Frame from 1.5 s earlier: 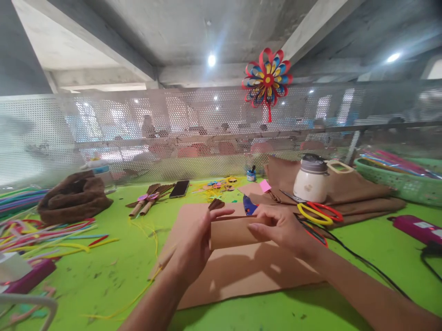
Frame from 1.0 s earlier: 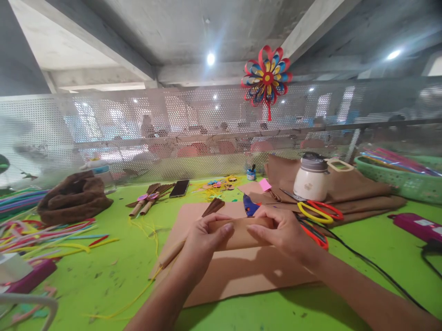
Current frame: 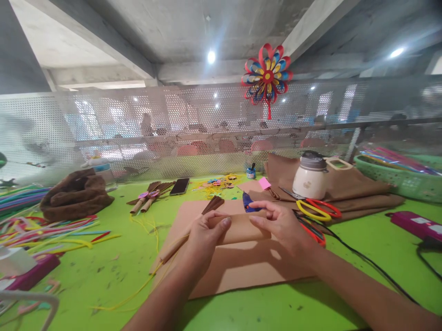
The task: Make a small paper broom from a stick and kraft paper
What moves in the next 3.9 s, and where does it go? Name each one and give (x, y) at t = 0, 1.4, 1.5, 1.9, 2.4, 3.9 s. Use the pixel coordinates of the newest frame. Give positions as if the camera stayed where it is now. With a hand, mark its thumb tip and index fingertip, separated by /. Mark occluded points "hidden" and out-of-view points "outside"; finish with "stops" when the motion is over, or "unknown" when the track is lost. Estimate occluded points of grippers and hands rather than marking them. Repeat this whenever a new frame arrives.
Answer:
kraft paper piece: (240, 229) (252, 250) (252, 249) (243, 228) (244, 228) (246, 218)
left hand: (234, 218)/(229, 219) (247, 234)/(246, 237) (245, 232)/(242, 229) (243, 228)/(244, 227) (244, 232)/(241, 233) (257, 245)/(245, 247)
right hand: (252, 218)/(249, 206) (253, 238)/(263, 251) (252, 236)/(264, 250) (250, 219)/(256, 234) (250, 219)/(259, 233) (254, 213)/(258, 228)

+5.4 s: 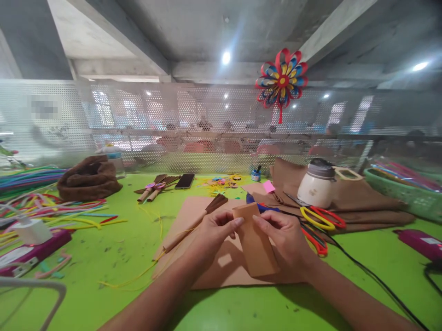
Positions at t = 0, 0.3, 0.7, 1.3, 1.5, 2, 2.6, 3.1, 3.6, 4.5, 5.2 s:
kraft paper piece: (255, 240) (254, 244) (257, 249) (263, 243) (264, 244) (264, 246) (248, 244) (231, 248) (231, 261) (235, 263) (244, 265)
left hand: (243, 221)/(243, 229) (240, 219)/(236, 231) (235, 214)/(233, 223) (249, 232)/(247, 244) (250, 232)/(246, 244) (244, 225)/(242, 235) (234, 230)/(223, 237) (218, 244)/(215, 247) (227, 265)/(225, 275) (225, 276)/(228, 280) (229, 255)/(226, 264)
right hand: (256, 220)/(255, 230) (254, 221)/(255, 231) (253, 223)/(256, 234) (257, 217)/(261, 227) (257, 217)/(261, 227) (255, 220)/(261, 229) (257, 248)/(246, 231) (241, 277)/(233, 267) (240, 282)/(236, 278) (241, 290)/(245, 275) (263, 272)/(258, 271)

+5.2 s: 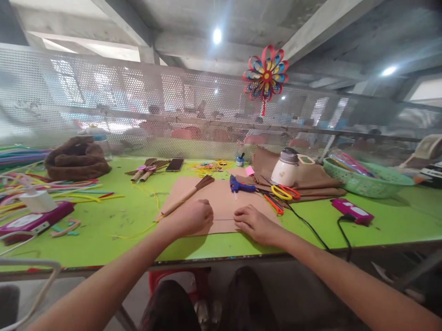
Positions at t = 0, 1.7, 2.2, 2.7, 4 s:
kraft paper piece: (223, 222) (223, 213) stops
orange utility knife: (274, 204) (271, 207) (298, 236) hidden (276, 220)
left hand: (213, 216)/(210, 223) (223, 205)/(223, 207) stops
right hand: (236, 224)/(233, 226) (269, 204)/(272, 202) (298, 227)/(290, 231) unknown

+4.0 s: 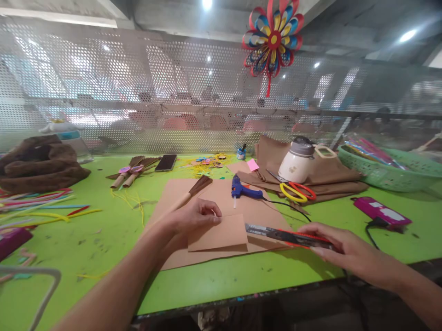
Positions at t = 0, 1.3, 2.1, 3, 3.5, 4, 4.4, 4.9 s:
kraft paper piece: (220, 234) (236, 236) (236, 238) (231, 239) (229, 241) (228, 244) stops
orange utility knife: (294, 239) (279, 242) (269, 246) (247, 259) (249, 261) (245, 261) (244, 270) (265, 237)
left hand: (223, 222)/(219, 222) (231, 234)/(242, 231) (229, 234)/(243, 230) (231, 237)/(242, 233) (232, 237)/(239, 233) (214, 245)/(223, 247) (212, 245)/(225, 243) (212, 244)/(222, 244)
right hand: (312, 248)/(294, 233) (289, 247)/(273, 237) (284, 252)/(267, 242) (262, 265)/(246, 258) (262, 266)/(248, 257) (259, 265)/(245, 255) (260, 273)/(243, 263) (278, 249)/(264, 232)

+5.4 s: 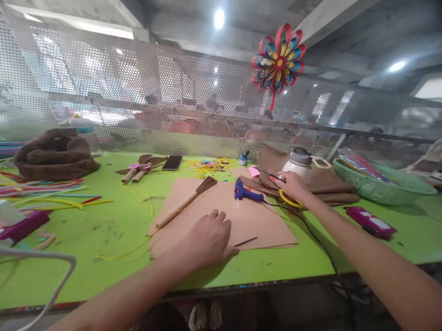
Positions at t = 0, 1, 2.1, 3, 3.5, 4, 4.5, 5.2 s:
kraft paper piece: (235, 233) (227, 241) (245, 232) (229, 232) (232, 228) (230, 231) (222, 221) (221, 227)
cut kraft paper strip: hidden (214, 210) (214, 211) (221, 208) (221, 208) (225, 207) (278, 202) (270, 200)
left hand: (238, 253)/(226, 236) (214, 197)/(221, 202) (215, 202)/(227, 211) (219, 206)/(227, 205) (220, 205)/(229, 206) (228, 209)/(236, 208) (224, 211)/(228, 213) (228, 215)/(231, 217)
right hand: (276, 181)/(276, 177) (244, 253)/(230, 228) (257, 217)/(247, 220) (248, 211)/(238, 206) (236, 211)/(236, 222) (234, 204)/(235, 212) (283, 196)/(292, 197) (265, 191)/(265, 191)

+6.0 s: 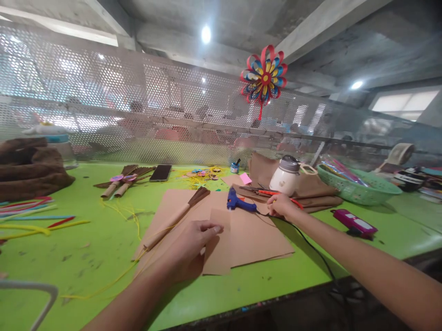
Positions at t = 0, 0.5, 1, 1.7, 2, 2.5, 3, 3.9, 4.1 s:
kraft paper piece: (219, 243) (222, 243) (217, 234) (221, 238) (219, 242) (217, 246) (218, 248) hidden hidden
cut kraft paper strip: (264, 209) (268, 212) (273, 216) (273, 216) (273, 216) (273, 216) (273, 216) hidden hidden
small paper broom with yellow string: (176, 220) (176, 220) (176, 220) (176, 220) (178, 223) (180, 221) (183, 195) (241, 206) (237, 208)
left hand: (226, 231)/(229, 230) (219, 228)/(222, 221) (214, 230)/(208, 220) unknown
right hand: (264, 203)/(265, 203) (248, 212)/(246, 215) (230, 229)/(224, 225) (242, 241)/(225, 240) (237, 245)/(225, 249) (233, 245)/(225, 252) (232, 247)/(221, 250) (239, 212)/(224, 220) (238, 205)/(227, 219)

